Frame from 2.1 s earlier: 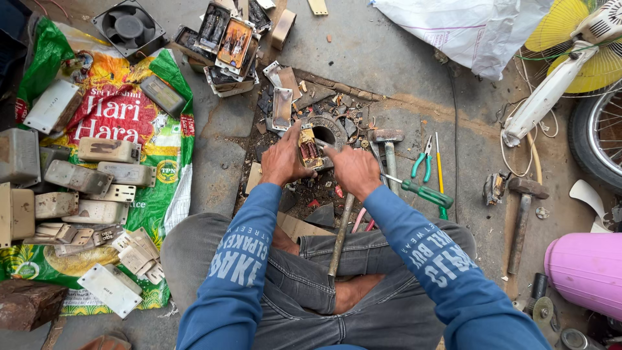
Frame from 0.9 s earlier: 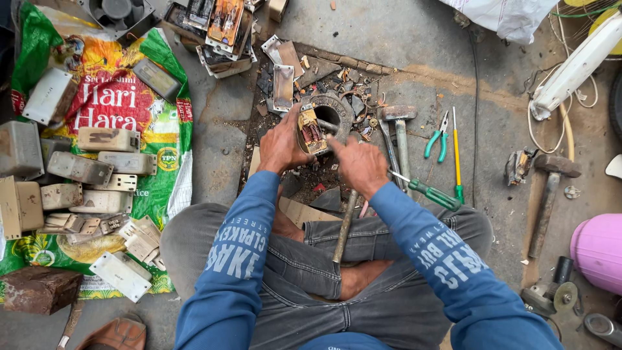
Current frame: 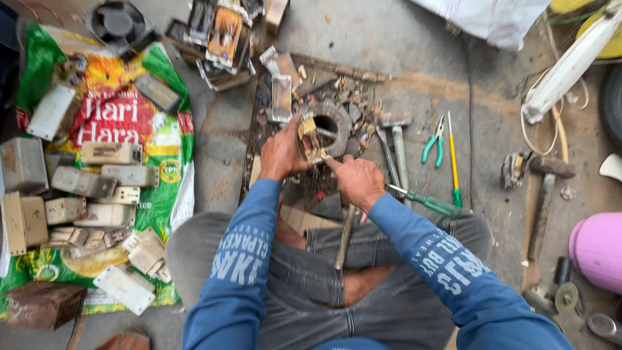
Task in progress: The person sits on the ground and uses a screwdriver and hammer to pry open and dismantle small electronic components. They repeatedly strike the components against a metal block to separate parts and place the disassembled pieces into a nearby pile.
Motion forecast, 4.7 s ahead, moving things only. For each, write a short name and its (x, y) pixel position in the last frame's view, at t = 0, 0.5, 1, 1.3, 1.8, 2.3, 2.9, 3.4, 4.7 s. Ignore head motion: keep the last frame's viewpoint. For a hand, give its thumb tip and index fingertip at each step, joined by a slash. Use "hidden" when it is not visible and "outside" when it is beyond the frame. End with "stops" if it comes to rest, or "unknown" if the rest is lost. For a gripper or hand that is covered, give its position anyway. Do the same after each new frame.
large screwdriver with dark green handle and yellow shaft: (390, 186) (390, 173) (383, 167) (385, 177) (384, 171) (388, 182) (375, 189) (372, 189) (374, 175)
right hand: (346, 177)/(328, 157) (350, 162)/(331, 145) (338, 154)/(328, 141) (344, 166)/(332, 147) (345, 158)/(329, 139) (345, 167)/(330, 151) (333, 172)/(321, 151) (332, 170)/(321, 149) (331, 159)/(319, 141)

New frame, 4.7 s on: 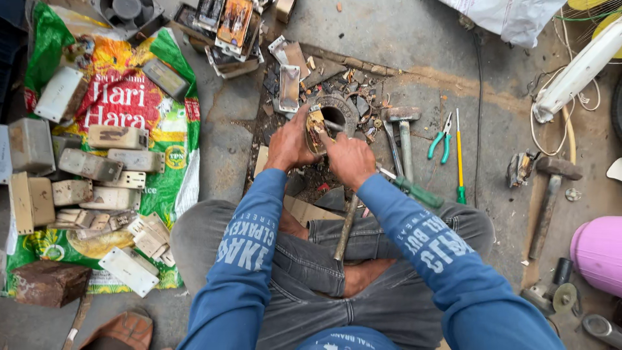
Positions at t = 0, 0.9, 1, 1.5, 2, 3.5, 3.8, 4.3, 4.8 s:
opened rectangular component with copper coils: (316, 130) (315, 128) (316, 131) (318, 129) (317, 131) (316, 131) (317, 130) (280, 104) (183, 8)
large screwdriver with dark green handle and yellow shaft: (379, 168) (375, 172) (375, 188) (382, 180) (385, 167) (383, 170) (389, 194) (408, 237) (391, 230)
left hand: (320, 156)/(306, 102) (318, 154)/(304, 102) (318, 157)/(304, 104) (319, 157)/(307, 102) (313, 158)/(306, 103) (315, 158)/(305, 100) (317, 157)/(304, 100) (301, 122)/(250, 84) (212, 49)/outside
right hand: (336, 151)/(324, 132) (331, 153)/(321, 136) (337, 164)/(324, 140) (340, 165)/(325, 146) (340, 146)/(324, 131) (343, 147)/(329, 131) (356, 173)/(344, 154) (371, 210)/(363, 192) (362, 217)/(360, 200)

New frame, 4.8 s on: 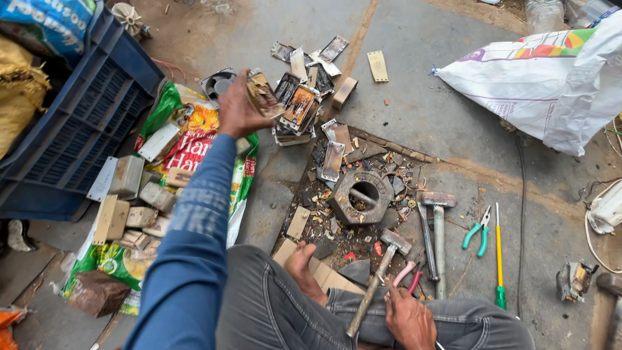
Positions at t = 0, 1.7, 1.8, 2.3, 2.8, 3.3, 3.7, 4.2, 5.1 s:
opened rectangular component with copper coils: (262, 94) (277, 87) stops
closed dark gray metal-cased component: (236, 140) (236, 140) (236, 140) (236, 140) (236, 140) (233, 139) (250, 165) (324, 211) (341, 207)
large screwdriver with dark green handle and yellow shaft: (420, 321) (506, 267) (481, 269) (467, 238) (453, 256) (445, 269) (422, 257) (414, 245) (380, 273)
left hand: (276, 122)/(247, 68) (203, 245)/(191, 221) (201, 253)/(190, 232) (203, 252)/(188, 236) (246, 151)/(229, 152) (251, 142)/(225, 143) (250, 161)/(240, 167) (309, 182)/(327, 184) (348, 188)/(335, 196)
right hand: (388, 299)/(388, 279) (499, 274)/(497, 256) (465, 276)/(475, 270) (460, 260)/(460, 252) (446, 273)/(449, 258) (438, 287)/(444, 271) (412, 276)/(418, 261) (405, 250)/(420, 237) (383, 292)/(381, 264)

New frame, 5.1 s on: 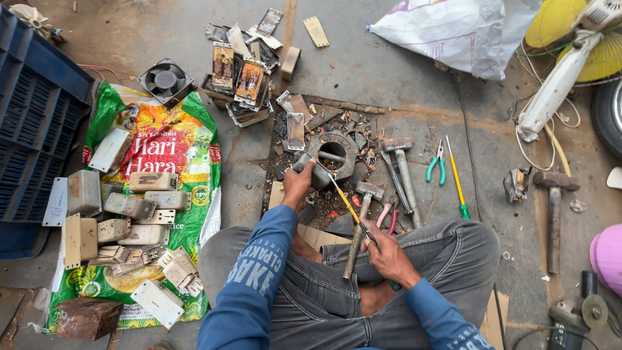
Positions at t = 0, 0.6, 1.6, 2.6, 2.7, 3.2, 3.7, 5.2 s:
large screwdriver with dark green handle and yellow shaft: (362, 226) (352, 222) (356, 227) (357, 236) (356, 232) (354, 229) (354, 228) (347, 217)
left hand: (315, 157)/(304, 169) (317, 164)/(296, 173) (324, 173)/(300, 163) (301, 161)/(298, 171) (305, 162)/(300, 173) (307, 161)/(298, 177) (310, 160)/(296, 179) (303, 154)/(296, 164)
right hand: (368, 241)/(361, 217) (356, 234)/(353, 212) (359, 237)/(354, 215) (360, 247)/(354, 224) (358, 243)/(353, 221) (356, 238)/(352, 216) (353, 237)/(349, 218) (350, 224)/(345, 206)

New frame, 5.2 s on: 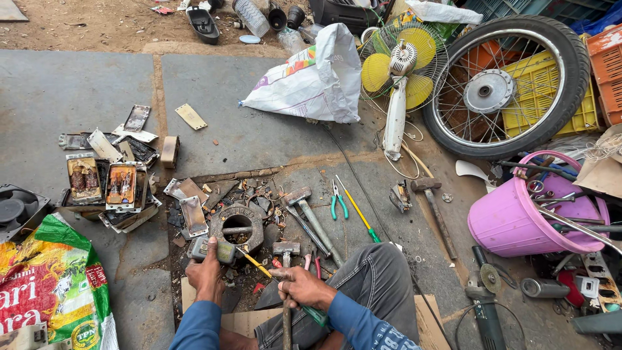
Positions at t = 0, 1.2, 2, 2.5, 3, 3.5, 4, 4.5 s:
large screwdriver with dark green handle and yellow shaft: (277, 280) (267, 289) (274, 278) (271, 291) (274, 285) (278, 278) (284, 280) (281, 275)
left hand: (212, 234)/(208, 245) (214, 231)/(203, 253) (209, 233)/(207, 239) (209, 236)/(205, 240) (214, 238)/(211, 247) (223, 238)/(204, 238) (226, 241)/(198, 234) (235, 238)/(201, 235)
right hand: (282, 286)/(272, 270) (269, 294)/(262, 277) (281, 289)/(271, 270) (277, 301)/(267, 282) (278, 290)/(266, 276) (283, 281)/(273, 268) (285, 283)/(273, 266) (279, 279)/(269, 259)

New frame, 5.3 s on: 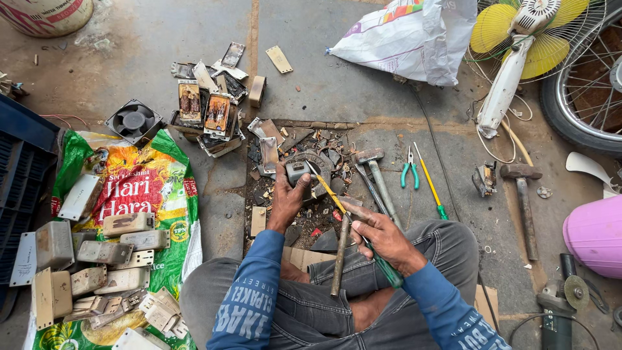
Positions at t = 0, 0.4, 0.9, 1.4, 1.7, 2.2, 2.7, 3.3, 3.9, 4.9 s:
closed dark gray metal-cased component: (298, 174) (297, 173) (294, 178) (287, 186) (286, 181) (288, 181) (286, 186) (288, 194) (278, 195) (273, 189)
large screwdriver with dark green handle and yellow shaft: (351, 221) (347, 223) (338, 217) (339, 246) (338, 245) (335, 245) (351, 242) (360, 256) (316, 258) (322, 243)
left hand: (308, 175)/(296, 161) (305, 173)/(294, 162) (302, 176)/(285, 170) (290, 176)/(282, 167) (299, 180)/(287, 163) (305, 184)/(291, 156) (302, 193)/(293, 161) (300, 198)/(291, 175) (249, 181)/(269, 182) (257, 174)/(264, 174)
right hand: (353, 224)/(342, 202) (348, 226)/(339, 205) (338, 216)/(340, 194) (344, 260)/(335, 232) (341, 257)/(333, 230) (339, 258)/(333, 230) (360, 254)/(346, 229) (370, 261)/(352, 241) (322, 255)/(315, 234) (321, 245)/(310, 224)

